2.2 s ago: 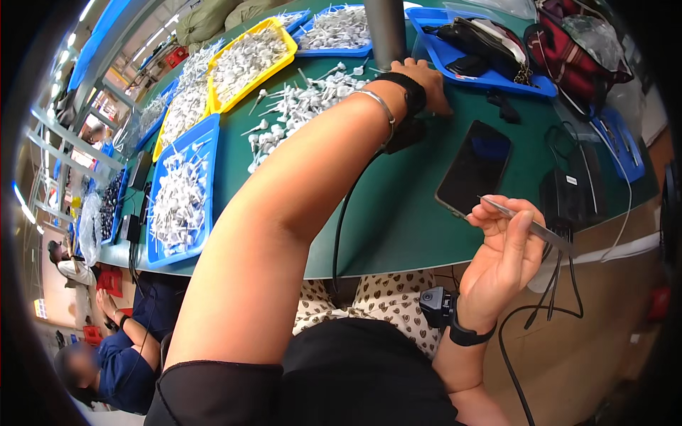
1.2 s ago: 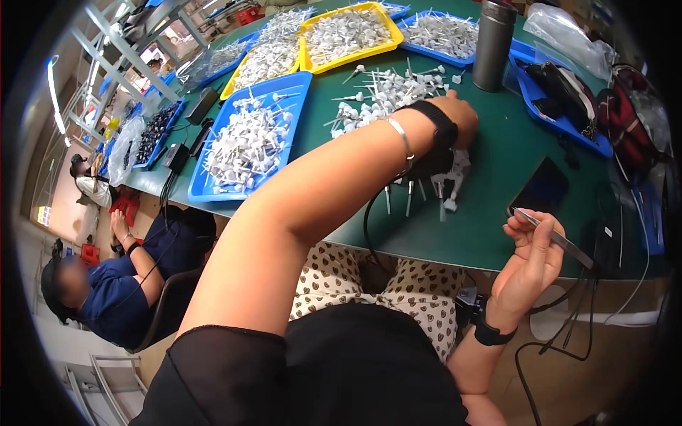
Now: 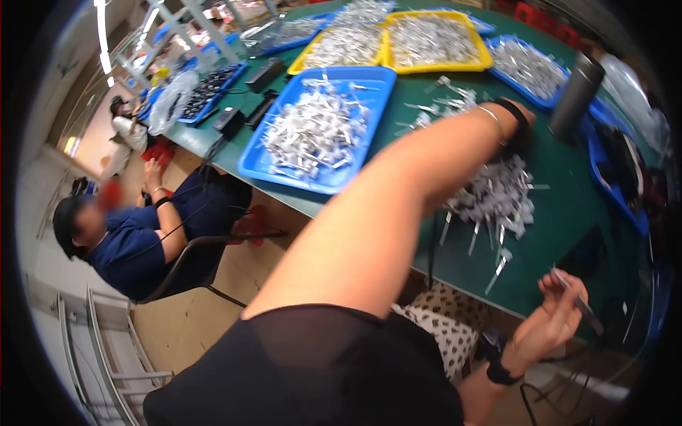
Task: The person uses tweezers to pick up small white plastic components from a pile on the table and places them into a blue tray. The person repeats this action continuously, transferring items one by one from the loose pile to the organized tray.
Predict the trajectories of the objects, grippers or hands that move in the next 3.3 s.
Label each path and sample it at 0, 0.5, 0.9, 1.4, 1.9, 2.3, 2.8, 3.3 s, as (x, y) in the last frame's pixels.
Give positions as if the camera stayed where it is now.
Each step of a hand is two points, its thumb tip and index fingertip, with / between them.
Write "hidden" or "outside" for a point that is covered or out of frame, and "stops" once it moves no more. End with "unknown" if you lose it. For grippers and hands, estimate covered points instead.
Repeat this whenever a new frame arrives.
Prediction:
metal tweezers: (579, 302) (532, 286) (518, 283) (530, 283) (555, 327) outside hidden hidden
white plastic stemmed component: hidden (450, 248) (450, 248) (450, 248) (450, 248) (450, 248) (440, 255) (401, 288)
left hand: (516, 138)/(522, 126) (506, 152)/(508, 128) (466, 100)/(448, 81) (474, 122)/(476, 108) (460, 126)/(449, 122) (438, 161)/(457, 143) (424, 250)/(433, 248) (398, 298)/(406, 292)
right hand: (579, 290)/(564, 275) (510, 271)/(506, 266) (494, 269)/(490, 265) (509, 268)/(506, 261) (544, 309)/(543, 293) outside unknown

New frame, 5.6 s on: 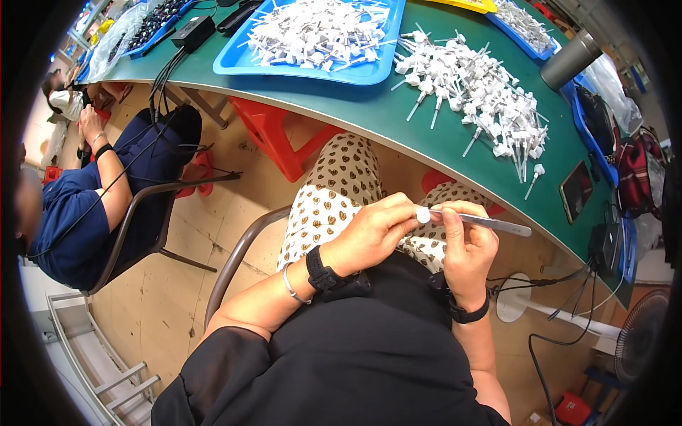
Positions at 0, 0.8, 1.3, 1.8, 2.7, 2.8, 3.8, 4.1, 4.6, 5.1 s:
metal tweezers: (482, 222) (481, 229) (481, 226) (478, 227) (488, 228) (487, 230) (479, 228) (479, 228) (479, 228) (468, 236)
right hand: (445, 211)/(443, 207) (444, 216)/(444, 209) (445, 215)/(443, 209) (441, 215)/(440, 210) (446, 216)/(446, 208) (448, 216)/(447, 208) (439, 217)/(440, 213) (440, 216)/(440, 212) (439, 217)/(440, 214) (430, 223)/(432, 220)

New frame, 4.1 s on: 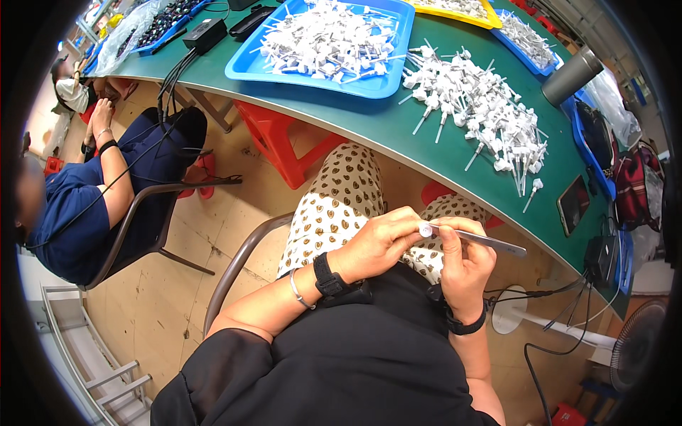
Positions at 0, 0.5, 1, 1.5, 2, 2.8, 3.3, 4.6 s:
metal tweezers: (478, 240) (479, 239) (467, 246) (484, 232) (494, 233) (512, 232) (505, 230) (477, 240)
white plastic stemmed component: (425, 230) (425, 230) (423, 235) (417, 217) (422, 197) hidden hidden hidden
white plastic stemmed component: (430, 106) (430, 106) (430, 106) (430, 106) (430, 106) (447, 120) (444, 196) (422, 225)
left hand: (421, 237)/(431, 227) (421, 238)/(431, 228) (420, 242)/(428, 235) (416, 227)/(431, 222) (419, 202)/(430, 195) (425, 111)/(428, 105) (433, 202)/(432, 186) (417, 229)/(417, 223)
right hand: (441, 227)/(442, 223) (440, 228)/(441, 225) (432, 233)/(434, 230) (452, 225)/(452, 214) (467, 223)/(464, 213) (492, 223)/(487, 213) (493, 226)/(484, 215) (440, 227)/(439, 220)

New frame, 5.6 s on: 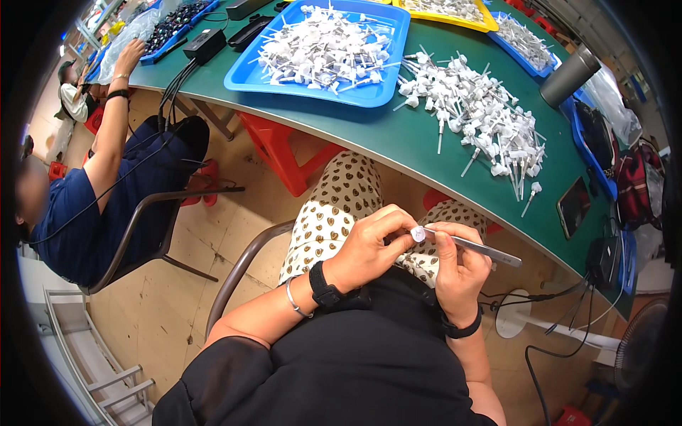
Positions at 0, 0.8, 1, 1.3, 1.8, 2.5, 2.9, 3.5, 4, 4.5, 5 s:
metal tweezers: (473, 246) (478, 246) (476, 247) (473, 247) (476, 243) (474, 240) (474, 247) (474, 246) (469, 252) (484, 239) (496, 239)
white plastic stemmed component: (418, 233) (419, 232) (418, 232) (418, 234) (419, 236) (419, 237) (419, 234) (419, 237) (417, 241) (413, 231) (321, 33)
left hand: (415, 238)/(415, 231) (415, 238)/(416, 231) (414, 238)/(415, 232) (415, 239)/(415, 232) (415, 241)/(415, 235) (415, 242)/(415, 237) (415, 240)/(415, 234) (415, 242)/(415, 236) (417, 245)/(415, 243) (413, 239)/(414, 236) (318, 55)/(319, 36)
right hand: (437, 233)/(437, 229) (442, 233)/(441, 227) (439, 235)/(438, 227) (436, 235)/(436, 228) (440, 233)/(439, 227) (438, 235)/(437, 229) (435, 235)/(437, 228) (435, 235)/(435, 231) (428, 239)/(429, 237) (450, 232)/(452, 221) (467, 230)/(465, 220)

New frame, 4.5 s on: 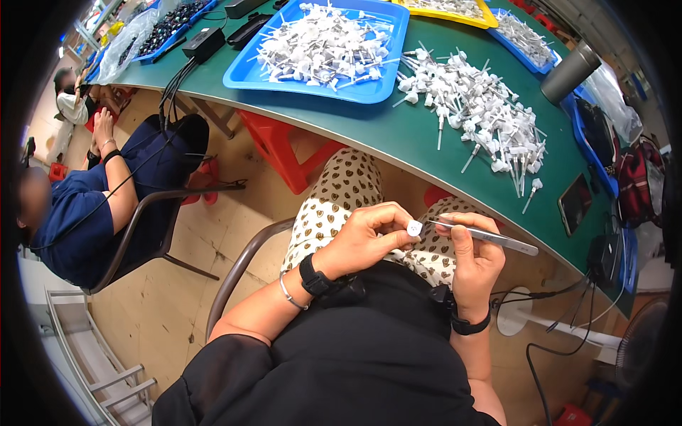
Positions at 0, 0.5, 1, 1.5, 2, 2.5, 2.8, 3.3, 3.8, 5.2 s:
metal tweezers: (484, 235) (497, 236) (505, 236) (506, 233) (480, 232) (488, 231) (481, 240) (477, 243) stops
white plastic stemmed component: (413, 228) (319, 29) hidden hidden hidden hidden hidden hidden hidden hidden
white plastic stemmed component: (410, 98) (410, 98) (416, 94) (432, 109) (438, 224) (418, 218) (421, 223) (421, 228) stops
left hand: (413, 236)/(414, 233) (317, 51)/(317, 33) (404, 94)/(412, 88) (426, 122)/(429, 117) (424, 235)/(434, 218) (419, 230)/(428, 227) (419, 232)/(429, 225) (418, 233)/(427, 223) (417, 233)/(423, 225) (413, 236)/(425, 227)
right hand: (450, 228)/(452, 217) (467, 226)/(465, 216) (473, 226)/(472, 216) (485, 225)/(478, 213) (453, 231)/(448, 221) (466, 225)/(461, 211) (447, 232)/(445, 221) (439, 230)/(440, 224) stops

